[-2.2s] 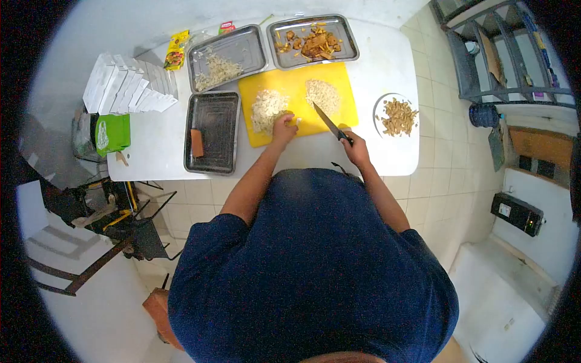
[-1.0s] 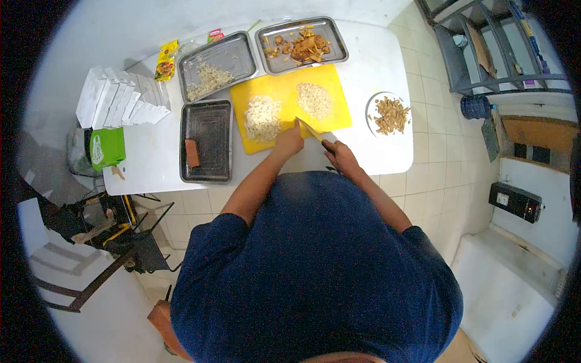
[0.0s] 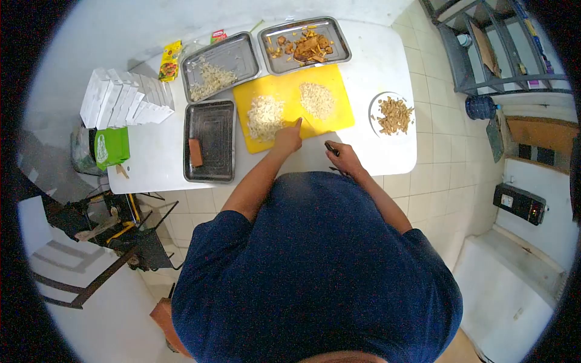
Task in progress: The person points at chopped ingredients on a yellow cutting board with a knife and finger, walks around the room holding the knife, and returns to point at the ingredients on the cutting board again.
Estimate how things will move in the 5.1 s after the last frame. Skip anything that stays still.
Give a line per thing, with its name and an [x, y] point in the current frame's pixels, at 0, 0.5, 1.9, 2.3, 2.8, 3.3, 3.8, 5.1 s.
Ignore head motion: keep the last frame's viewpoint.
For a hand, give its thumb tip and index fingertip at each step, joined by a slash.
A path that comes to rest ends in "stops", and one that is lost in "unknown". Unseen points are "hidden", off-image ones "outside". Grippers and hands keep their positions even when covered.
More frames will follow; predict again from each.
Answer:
right hand: [328, 153]/[328, 143] [325, 150]/[326, 141] [321, 147]/[320, 138] [320, 142]/[319, 134] [321, 146]/[321, 138] [322, 149]/[321, 141] [322, 150]/[322, 142] [328, 146]/[328, 138]

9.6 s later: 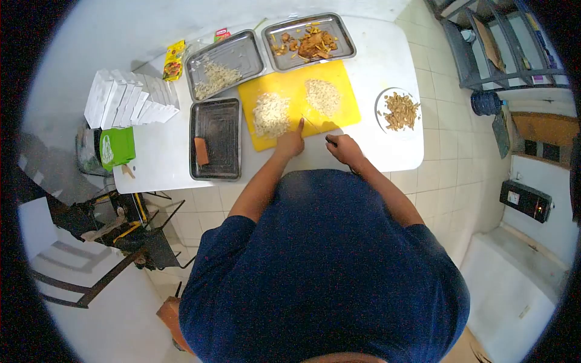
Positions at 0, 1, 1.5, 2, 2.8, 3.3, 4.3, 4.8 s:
left hand: [300, 140]/[301, 119] [299, 140]/[300, 117] [298, 142]/[299, 117] [301, 147]/[299, 122] [304, 149]/[300, 124] [307, 145]/[301, 124] [296, 146]/[300, 125] [279, 130]/[279, 122]

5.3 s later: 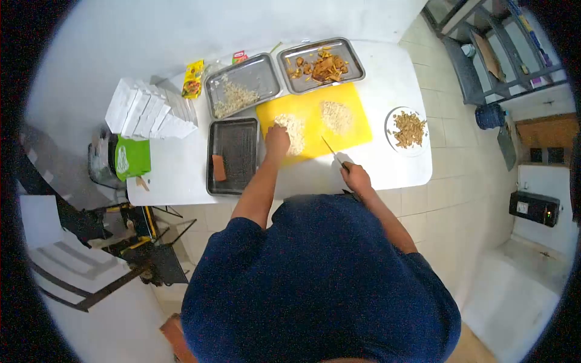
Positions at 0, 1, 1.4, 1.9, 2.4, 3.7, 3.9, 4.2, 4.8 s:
kitchen knife with black handle: [338, 157] [339, 147] [336, 148] [338, 145] [336, 145] [331, 144] stops
left hand: [286, 134]/[285, 133] [316, 132]/[316, 125] [315, 140]/[315, 127] [312, 145]/[313, 128] [313, 150]/[316, 134] [315, 157]/[316, 133] stops
right hand: [342, 169]/[345, 168] [346, 160]/[349, 158] [344, 162]/[347, 160] [345, 156]/[347, 153] [345, 156]/[347, 151] [339, 158]/[338, 151] stops

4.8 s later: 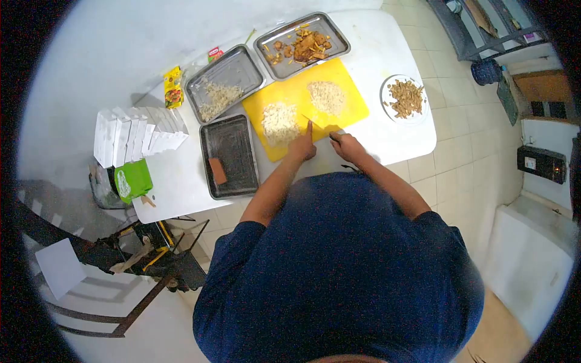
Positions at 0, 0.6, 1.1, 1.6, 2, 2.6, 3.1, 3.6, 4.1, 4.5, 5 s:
kitchen knife with black handle: [322, 129] [322, 130] [323, 130] [325, 131] [328, 116] [331, 126] [336, 128] [331, 126] [342, 130] [327, 120] [328, 110]
left hand: [310, 147]/[308, 121] [312, 146]/[305, 123] [317, 146]/[305, 124] [317, 145]/[306, 121] [315, 147]/[307, 123] [301, 122]/[324, 106] [310, 115]/[306, 88] [334, 148]/[330, 114] [286, 97]/[285, 84] [258, 94]/[290, 73] [254, 94]/[285, 71]
right hand: [333, 143]/[332, 135] [332, 142]/[330, 133] [335, 143]/[333, 135] [335, 142]/[332, 135] [339, 129]/[341, 122] [334, 133]/[333, 138] [350, 148]/[356, 138] [347, 141]/[350, 130] [354, 151]/[362, 142] [339, 151]/[336, 132] [338, 136]/[334, 116]

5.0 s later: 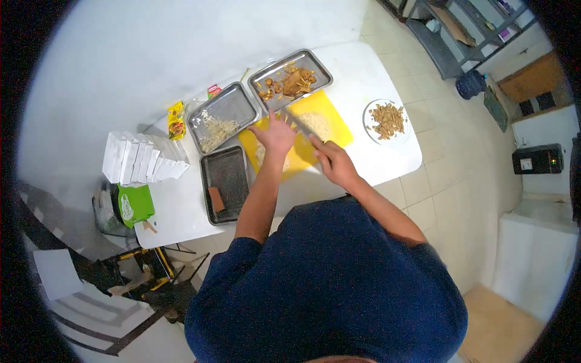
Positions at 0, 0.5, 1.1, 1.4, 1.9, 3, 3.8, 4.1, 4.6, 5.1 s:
kitchen knife with black handle: [308, 132] [314, 149] [348, 159] [352, 148] [344, 159] [358, 227] [406, 229] [423, 219] [422, 234] [394, 267]
left hand: [246, 124]/[273, 104] [261, 120]/[295, 104] [282, 156]/[313, 144] [287, 145]/[321, 134] [288, 162]/[330, 148] [308, 254]/[330, 221] [372, 281]/[383, 241] [398, 276]/[409, 237] [391, 291]/[401, 275] [360, 318]/[364, 307]
right hand: [319, 155]/[313, 137] [320, 159]/[313, 140] [372, 145]/[353, 154] [373, 120]/[362, 133] [365, 137]/[355, 138] [379, 199]/[365, 189] [418, 199]/[408, 195] [430, 186]/[426, 188] [426, 201]/[424, 208] [390, 230]/[404, 235]

